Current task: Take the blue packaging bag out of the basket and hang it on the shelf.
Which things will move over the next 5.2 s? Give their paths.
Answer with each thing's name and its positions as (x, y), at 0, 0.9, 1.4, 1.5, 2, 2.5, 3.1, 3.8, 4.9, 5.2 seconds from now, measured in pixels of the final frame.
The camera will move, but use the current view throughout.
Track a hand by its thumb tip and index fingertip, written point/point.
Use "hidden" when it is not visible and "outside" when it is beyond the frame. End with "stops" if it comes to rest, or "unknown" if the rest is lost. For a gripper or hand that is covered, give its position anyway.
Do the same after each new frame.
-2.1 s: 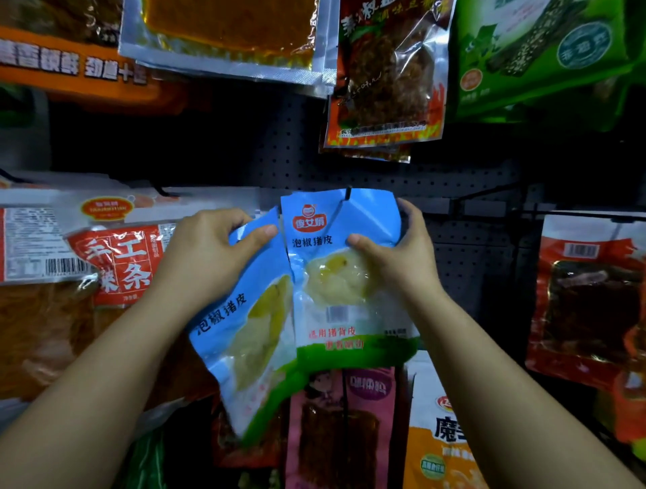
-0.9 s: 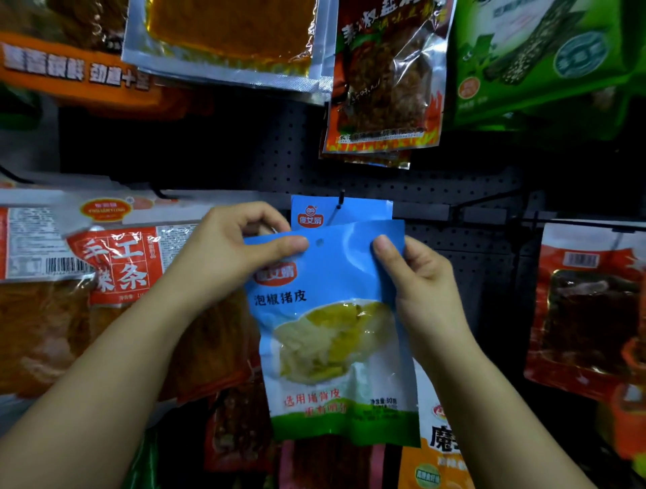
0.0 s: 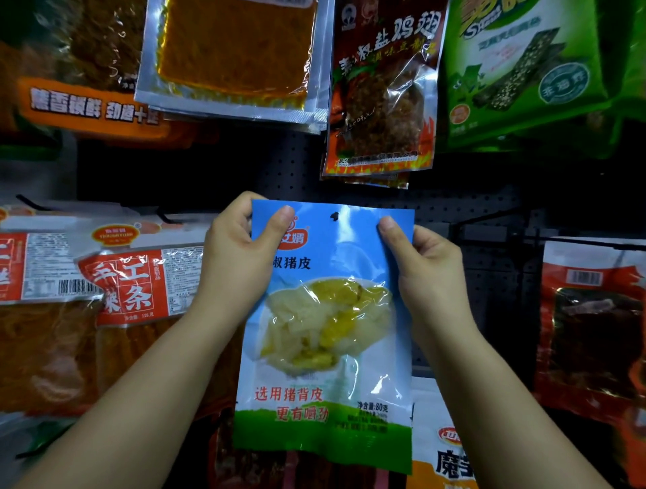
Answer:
blue pork skin snack bag: (328, 333) (329, 302) (337, 288) (338, 286) (336, 283) stops
left hand: (289, 204)/(282, 219) (300, 242)/(293, 242) (312, 261)/(295, 238) (317, 281)/(290, 241) (314, 309)/(292, 276) (307, 405)/(289, 362) outside outside outside outside
right hand: (382, 219)/(367, 240) (373, 252)/(382, 272) (364, 256)/(384, 248) (358, 281)/(388, 255) (362, 318)/(380, 288) (371, 401)/(375, 381) outside unknown

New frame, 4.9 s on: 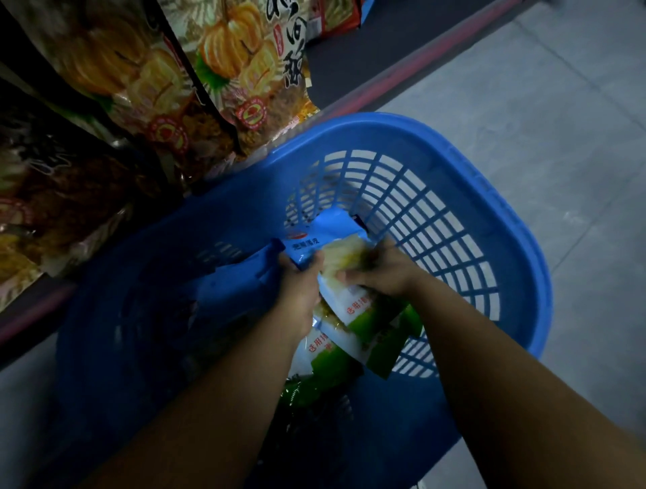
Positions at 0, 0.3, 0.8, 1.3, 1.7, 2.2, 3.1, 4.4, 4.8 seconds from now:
blue pork skin snack bag: (348, 272) (328, 283) (308, 283) hidden hidden hidden hidden hidden hidden
blue pork skin snack bag: (318, 348) (268, 320) hidden hidden hidden hidden hidden hidden hidden
left hand: (320, 253)/(305, 251) (295, 247)/(280, 229) outside unknown
right hand: (336, 276)/(365, 252) (333, 234)/(346, 228) (427, 168)/(407, 129) unknown

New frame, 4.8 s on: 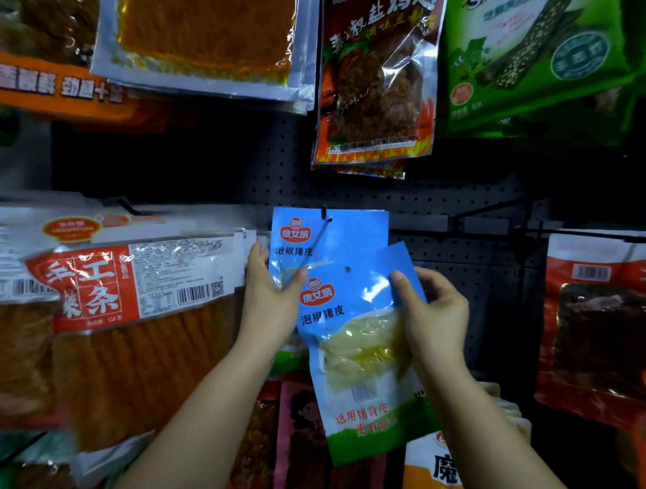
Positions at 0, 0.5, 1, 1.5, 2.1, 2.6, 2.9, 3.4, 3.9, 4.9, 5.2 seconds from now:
blue pork skin snack bag: (365, 353) (339, 319) (321, 297) (323, 311) (323, 293) (328, 286) (326, 282) (331, 292) stops
blue pork skin snack bag: (325, 247) (329, 216) hidden hidden hidden hidden hidden hidden hidden hidden hidden
left hand: (303, 264)/(267, 234) (285, 263)/(287, 259) (273, 208)/(270, 210) (284, 234)/(281, 232) (294, 252)/(283, 250) (314, 300)/(272, 264) (310, 293)/(270, 260) (275, 406)/(278, 392) outside outside outside
right hand: (394, 272)/(398, 274) (405, 256)/(399, 284) (384, 199)/(376, 235) (373, 232)/(372, 270) (368, 251)/(391, 286) (361, 298)/(369, 290) (358, 303)/(357, 310) (370, 411)/(372, 413) outside outside outside

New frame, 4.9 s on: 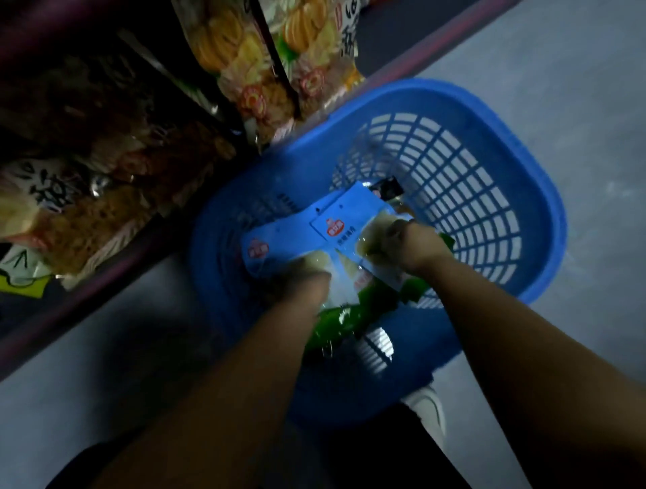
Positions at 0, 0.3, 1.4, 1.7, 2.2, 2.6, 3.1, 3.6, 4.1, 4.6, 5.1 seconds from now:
blue pork skin snack bag: (321, 270) (331, 262) (325, 261) (263, 278) hidden hidden hidden hidden hidden hidden hidden
blue pork skin snack bag: (371, 237) (386, 227) (384, 221) (460, 231) hidden hidden hidden hidden hidden hidden hidden
left hand: (328, 271)/(319, 273) (332, 273)/(318, 253) (323, 258)/(306, 240) (259, 295)/(249, 276) unknown
right hand: (388, 238)/(391, 230) (386, 231)/(399, 221) (384, 203)/(391, 204) (445, 196)/(450, 197) unknown

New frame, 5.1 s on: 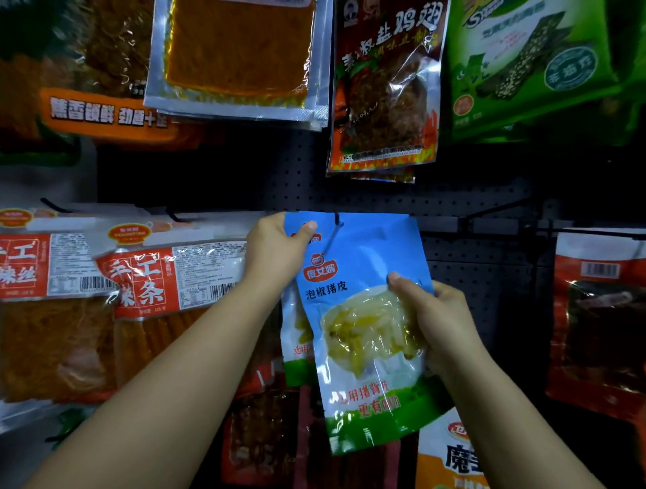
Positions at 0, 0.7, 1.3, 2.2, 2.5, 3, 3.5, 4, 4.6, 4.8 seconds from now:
blue pork skin snack bag: (298, 297) (333, 251) (341, 220) hidden hidden hidden hidden hidden hidden hidden
blue pork skin snack bag: (371, 328) (380, 350) (348, 344) (338, 303) (338, 300) (338, 294) (338, 287) hidden hidden hidden
left hand: (310, 216)/(312, 226) (332, 258)/(286, 218) (316, 241)/(293, 222) (317, 222)/(300, 219) (317, 220)/(302, 213) (317, 336)/(294, 307) (295, 390)/(284, 380) outside outside outside
right hand: (387, 275)/(391, 293) (401, 296)/(399, 305) (392, 261)/(379, 278) (382, 231)/(390, 267) (379, 233)/(391, 259) (372, 329)/(390, 323) (380, 382)/(395, 388) outside unknown

